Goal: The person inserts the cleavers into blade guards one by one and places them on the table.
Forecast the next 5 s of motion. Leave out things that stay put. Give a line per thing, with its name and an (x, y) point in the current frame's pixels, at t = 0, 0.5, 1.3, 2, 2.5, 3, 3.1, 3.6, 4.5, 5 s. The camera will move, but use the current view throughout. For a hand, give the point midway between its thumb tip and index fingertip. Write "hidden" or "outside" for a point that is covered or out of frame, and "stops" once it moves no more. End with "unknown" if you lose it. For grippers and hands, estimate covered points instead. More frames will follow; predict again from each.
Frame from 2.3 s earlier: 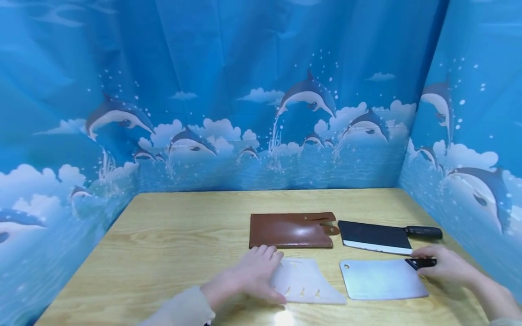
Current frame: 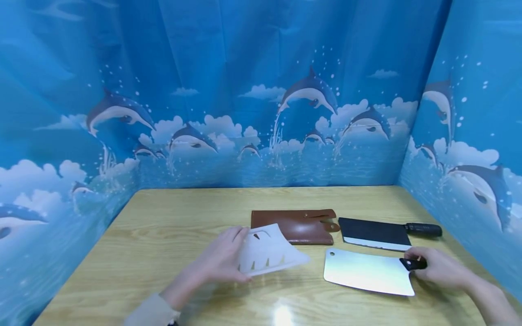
translucent white plastic blade guard: (263, 252) (261, 252) (262, 253) (262, 252) (262, 248) (257, 252) (257, 253) (256, 263) (253, 275) (250, 286)
silver cleaver with black handle: (381, 272) (358, 245) (336, 237) (335, 234) (331, 230) (330, 239) (330, 243) (335, 257) (330, 279) (332, 292)
left hand: (249, 252) (247, 253) (247, 253) (249, 252) (247, 249) (244, 252) (243, 253) (242, 263) (247, 271) (245, 282)
right hand: (408, 267) (384, 247) (363, 237) (364, 232) (357, 227) (355, 233) (355, 235) (359, 245) (356, 265) (357, 279)

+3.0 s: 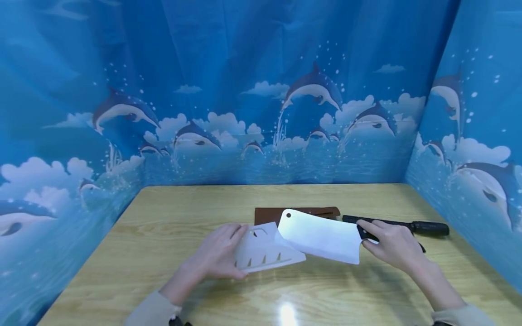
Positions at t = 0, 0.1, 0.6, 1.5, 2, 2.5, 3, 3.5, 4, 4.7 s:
translucent white plastic blade guard: (260, 249) (260, 251) (259, 260) (256, 272) (253, 283) (255, 287) (260, 286) (262, 283) (263, 284) (277, 283)
silver cleaver with black handle: (333, 237) (333, 242) (337, 255) (332, 277) (334, 291) (333, 292) (325, 291) (328, 286) (327, 288) (304, 282)
left hand: (247, 249) (246, 250) (245, 260) (250, 268) (248, 279) (250, 284) (254, 282) (255, 278) (255, 280) (269, 278)
right hand: (359, 232) (359, 234) (363, 244) (359, 263) (360, 277) (362, 281) (353, 280) (356, 274) (354, 277) (329, 273)

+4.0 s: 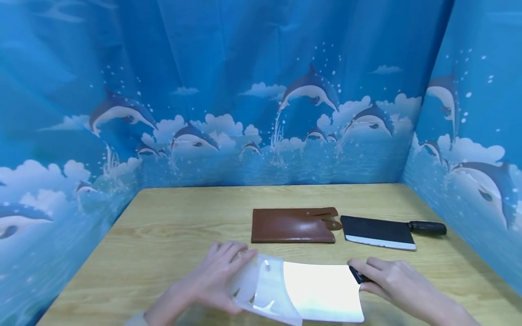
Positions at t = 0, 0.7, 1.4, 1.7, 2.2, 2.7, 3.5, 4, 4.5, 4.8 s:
translucent white plastic blade guard: (259, 285) (273, 283) (276, 275) (277, 275) (293, 278) (314, 266) (322, 279) (317, 276) (313, 276) (311, 276)
silver cleaver with black handle: (324, 289) (301, 283) (292, 274) (292, 275) (310, 276) (326, 263) (331, 275) (326, 272) stops
left hand: (252, 281) (266, 279) (268, 272) (269, 274) (274, 274) (294, 262) (302, 278) (297, 275) (296, 272) (286, 254)
right hand: (351, 277) (326, 274) (316, 264) (317, 265) (337, 267) (366, 252) (369, 268) (361, 265) (362, 263) (372, 253)

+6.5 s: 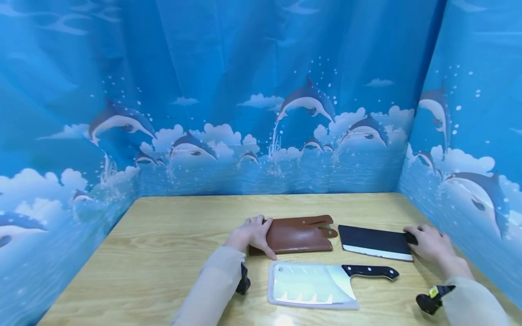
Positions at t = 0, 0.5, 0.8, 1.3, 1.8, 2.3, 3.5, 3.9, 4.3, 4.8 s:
brown leather cleaver sheath: (290, 235) (289, 235) (284, 233) (272, 232) (263, 243) (262, 244) (269, 246) (269, 247) (266, 246) (259, 244)
black cleaver with silver edge: (385, 242) (384, 243) (385, 244) (386, 245) (387, 249) (371, 240) (349, 243) (341, 246) (339, 247) (332, 245)
left hand: (274, 237) (273, 237) (268, 236) (253, 236) (242, 245) (240, 248) (247, 249) (247, 249) (244, 247) (234, 245)
right hand: (408, 237) (407, 240) (408, 243) (410, 244) (413, 249) (397, 239) (371, 235) (363, 234) (365, 239) (367, 233)

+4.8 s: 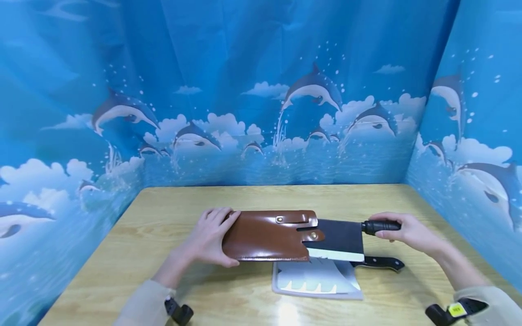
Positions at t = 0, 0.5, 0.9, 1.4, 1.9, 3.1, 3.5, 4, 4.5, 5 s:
brown leather cleaver sheath: (263, 236) (266, 236) (273, 239) (275, 239) (280, 240) (283, 241) (280, 238) (282, 241) (290, 242) (302, 238)
black cleaver with silver edge: (337, 238) (328, 239) (326, 240) (323, 239) (325, 237) (326, 235) (322, 231) (321, 235) (352, 220) (363, 219)
left hand: (238, 237) (241, 237) (246, 239) (250, 240) (253, 241) (257, 241) (254, 240) (254, 242) (262, 243) (275, 240)
right hand: (373, 226) (365, 226) (359, 227) (357, 227) (352, 228) (348, 224) (345, 218) (343, 219) (342, 220) (353, 220)

